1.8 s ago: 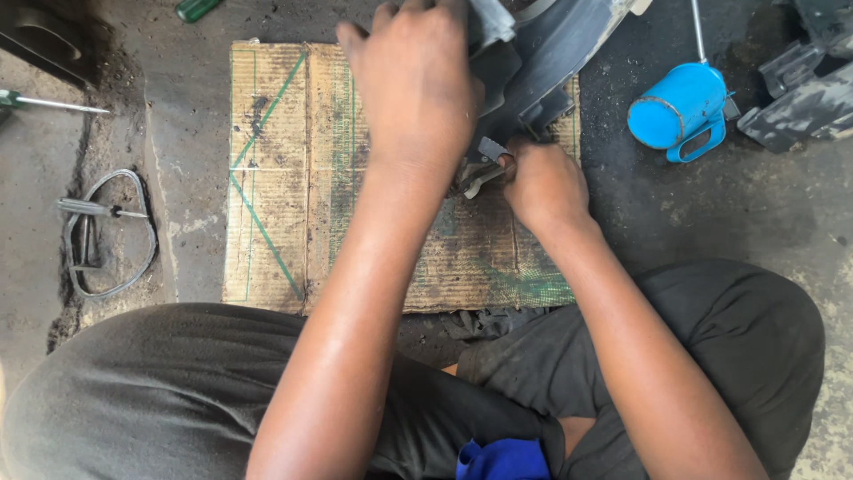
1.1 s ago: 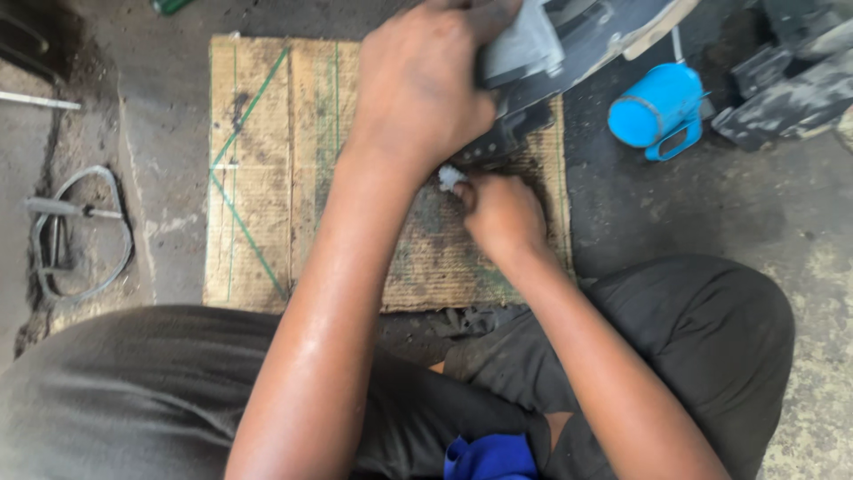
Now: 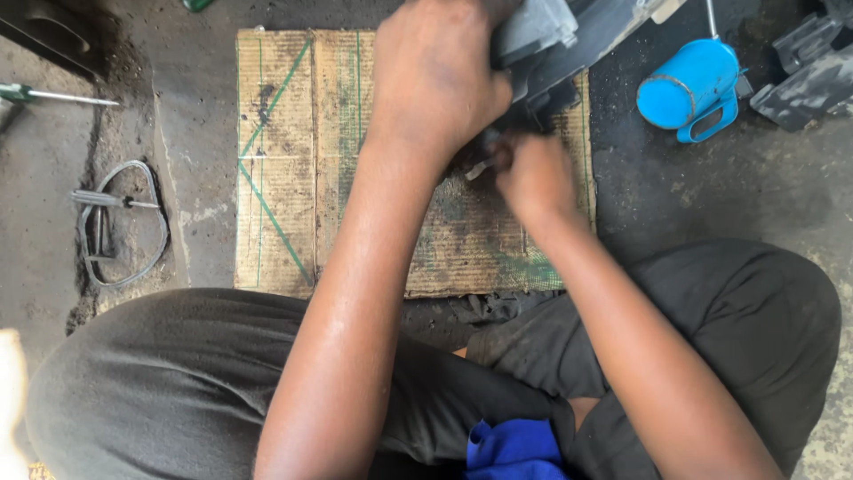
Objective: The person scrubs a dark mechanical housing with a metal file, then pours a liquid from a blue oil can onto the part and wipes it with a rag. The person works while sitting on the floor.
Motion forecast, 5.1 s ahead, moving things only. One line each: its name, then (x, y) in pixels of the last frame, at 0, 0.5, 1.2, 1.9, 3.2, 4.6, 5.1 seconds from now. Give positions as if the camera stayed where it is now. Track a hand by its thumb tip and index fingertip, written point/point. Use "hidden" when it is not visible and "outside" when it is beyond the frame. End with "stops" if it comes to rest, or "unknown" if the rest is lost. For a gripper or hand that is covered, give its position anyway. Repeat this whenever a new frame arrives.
dark grey plastic housing: (553, 53) (563, 51) (552, 59) (564, 47) outside (535, 68) outside
flat metal file blade: (493, 140) (469, 165) (487, 160) (506, 155) (742, 47) hidden (593, 176)
left hand: (477, 71)/(507, 12) (473, 67)/outside (483, 63)/(497, 9) (476, 64)/outside outside (381, 40)/outside (365, 42)/outside
right hand: (498, 157)/(493, 154) (482, 169)/(480, 175) (491, 165)/(487, 165) (519, 160)/(519, 154) (680, 18)/outside (610, 68)/(615, 28) (586, 77)/(594, 80)

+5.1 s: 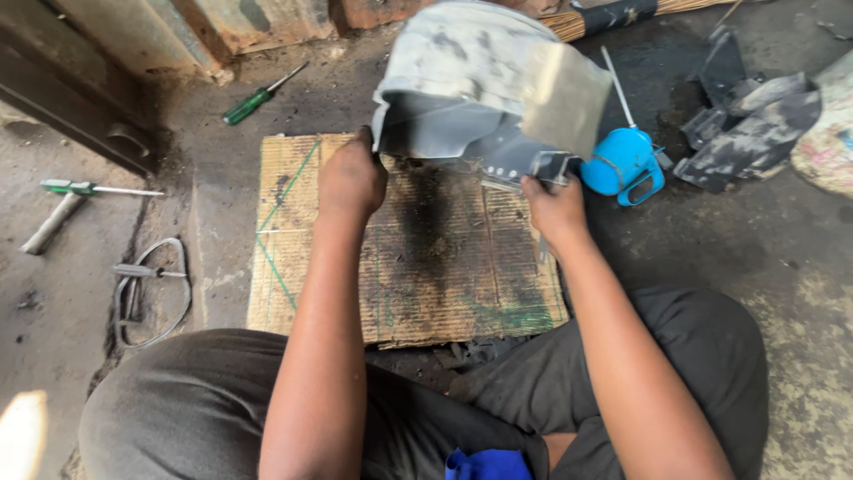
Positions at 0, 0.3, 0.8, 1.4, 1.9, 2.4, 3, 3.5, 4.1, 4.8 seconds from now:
dark grey plastic housing: (490, 93) (492, 87) (482, 124) (449, 100) (408, 81) (403, 77) (378, 72) (382, 74) (376, 74) (401, 86)
flat metal file blade: (542, 244) (540, 236) (541, 239) (468, 197) (498, 219) (482, 225) (484, 222) (497, 221) (506, 214) (497, 241)
left hand: (369, 159)/(369, 135) (368, 153)/(367, 138) (385, 152)/(368, 109) (376, 134)/(359, 99) (358, 133)/(355, 120) (359, 134)/(352, 128) (358, 136)/(357, 136) (363, 136)/(363, 139) (360, 139)/(358, 140) (348, 128)/(344, 124)
right hand: (525, 176)/(531, 177) (528, 169)/(531, 179) (529, 166)/(524, 181) (470, 202)/(478, 194) (490, 184)/(483, 188) (476, 195)/(469, 195) (475, 199)/(468, 199) (485, 197)/(491, 191) (488, 192)/(492, 187) (477, 213)/(481, 204)

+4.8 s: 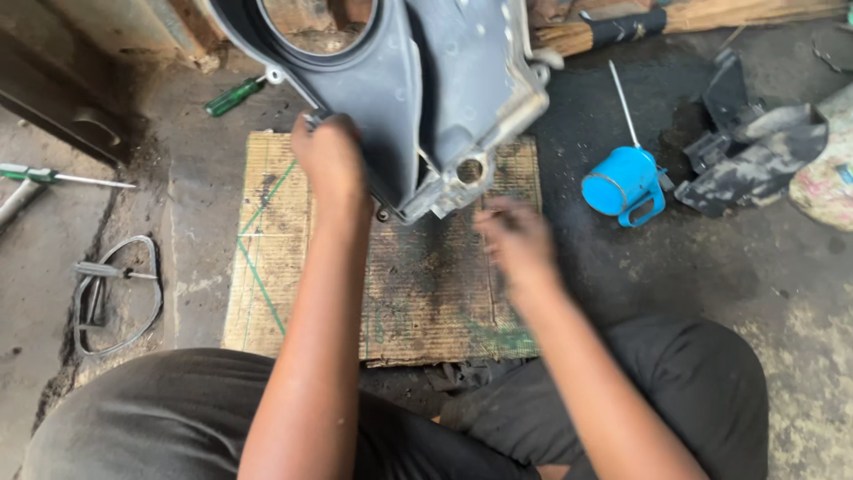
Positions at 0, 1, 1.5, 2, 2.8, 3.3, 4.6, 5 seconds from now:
dark grey plastic housing: (407, 80) (422, 101) (441, 109) (431, 101) (388, 67) (454, 81) (432, 88) (455, 92)
flat metal file blade: (501, 253) (518, 207) (513, 219) (471, 204) (516, 170) (471, 170) (493, 189) (546, 199)
left hand: (345, 124)/(340, 120) (362, 125)/(330, 99) (382, 128)/(346, 88) (371, 128)/(339, 89) (353, 127)/(303, 78) (387, 128)/(335, 68) (383, 135)/(341, 96) (397, 137)/(357, 91)
right hand: (481, 222)/(486, 212) (480, 197)/(481, 184) (470, 207)/(473, 207) (469, 195)/(469, 198) (526, 178)/(530, 169) (480, 177)/(484, 166) (500, 185)/(497, 180) (507, 166)/(519, 166)

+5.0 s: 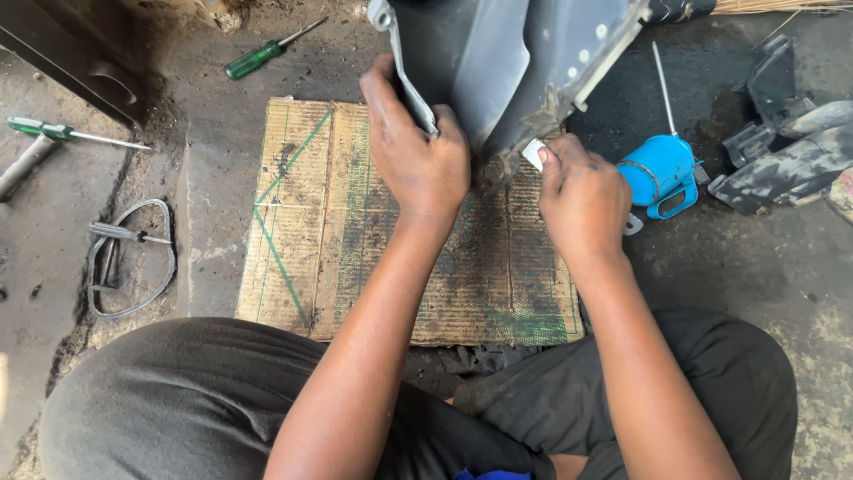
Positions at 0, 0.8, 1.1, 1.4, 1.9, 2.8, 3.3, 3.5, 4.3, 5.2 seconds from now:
dark grey plastic housing: (500, 64) (486, 68) (501, 67) (502, 71) (497, 72) (487, 76) (497, 86) (500, 90) (513, 94) (482, 84)
flat metal file blade: (580, 188) (585, 195) (567, 188) (567, 193) (574, 188) (541, 206) (558, 169) (551, 174) (550, 216) (518, 190)
left hand: (431, 110)/(393, 55) (424, 116)/(384, 62) (427, 111)/(395, 61) (433, 115)/(398, 57) (426, 110)/(386, 54) (421, 112)/(386, 61) (423, 111)/(394, 58) (429, 116)/(402, 66) (438, 118)/(410, 68) (409, 119)/(382, 80)
right hand: (541, 150)/(554, 151) (550, 161)/(552, 162) (534, 148)/(542, 154) (527, 153)/(535, 160) (540, 150)/(547, 159) (498, 176)/(511, 181) (559, 157)/(556, 166) (552, 160)/(548, 169) (544, 168)/(537, 180) (519, 184)/(528, 188)

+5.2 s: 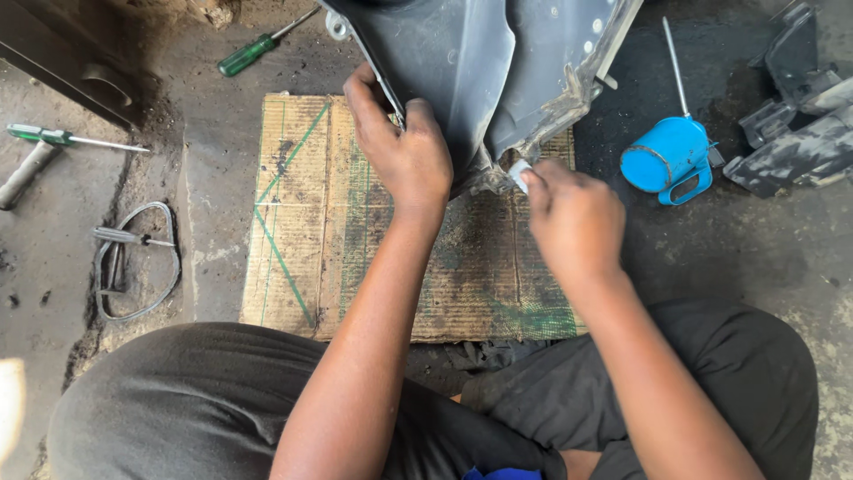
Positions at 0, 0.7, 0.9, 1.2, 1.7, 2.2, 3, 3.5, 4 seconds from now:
dark grey plastic housing: (486, 67) (531, 80) (522, 75) (494, 70) (447, 67) (455, 55) (410, 63) (410, 68) (399, 60)
flat metal file blade: (526, 179) (553, 172) (545, 224) (524, 183) (589, 157) (539, 180) (517, 170) (514, 173) (542, 168)
left hand: (410, 106)/(380, 66) (448, 109)/(415, 55) (445, 113)/(414, 60) (436, 102)/(393, 56) (399, 107)/(375, 99) (411, 106)/(373, 76) (382, 109)/(355, 104) (387, 119)/(359, 116) (387, 118)/(394, 110)
right hand: (528, 173)/(537, 176) (559, 158)/(562, 169) (516, 181)/(523, 188) (533, 176)/(534, 177) (590, 152)/(586, 154) (535, 176)/(544, 174) (525, 168)/(531, 170) (520, 171)/(527, 172) (558, 153)/(560, 175)

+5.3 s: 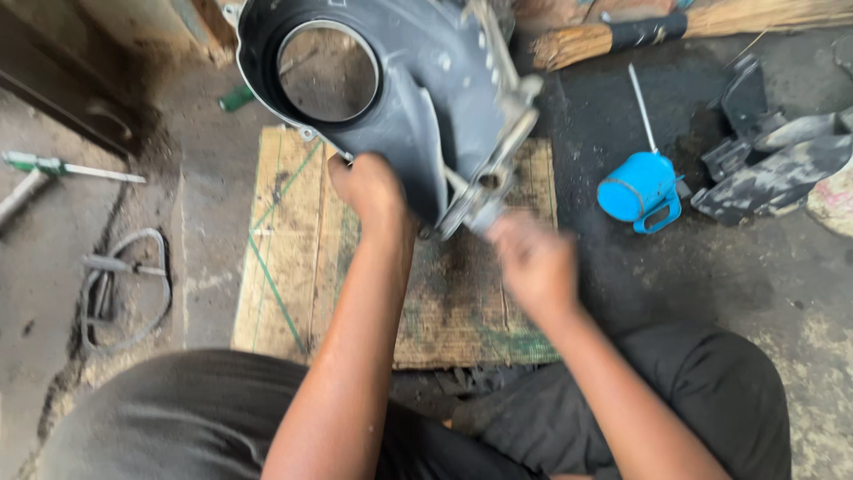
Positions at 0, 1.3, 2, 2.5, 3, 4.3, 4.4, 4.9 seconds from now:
dark grey plastic housing: (393, 93) (489, 106) (454, 76) (345, 89) (352, 85) (103, 89) (18, 114) (65, 107)
flat metal file blade: (489, 220) (472, 229) (609, 217) (619, 204) (605, 209) (621, 202) (639, 206) (632, 248)
blue oil can: (638, 188) (638, 188) (638, 188) (638, 188) (638, 188) (638, 188) (653, 152) (651, 188)
left hand: (372, 158)/(355, 136) (410, 152)/(397, 99) (400, 129)/(398, 112) (437, 151)/(454, 144) (397, 142)/(459, 142) outside outside outside
right hand: (505, 224)/(504, 228) (472, 241)/(472, 227) (666, 171)/(619, 183) (675, 157)/(634, 171) (652, 157)/(615, 170) (581, 191)/(594, 175) (598, 201)/(622, 173) (528, 245)/(542, 231)

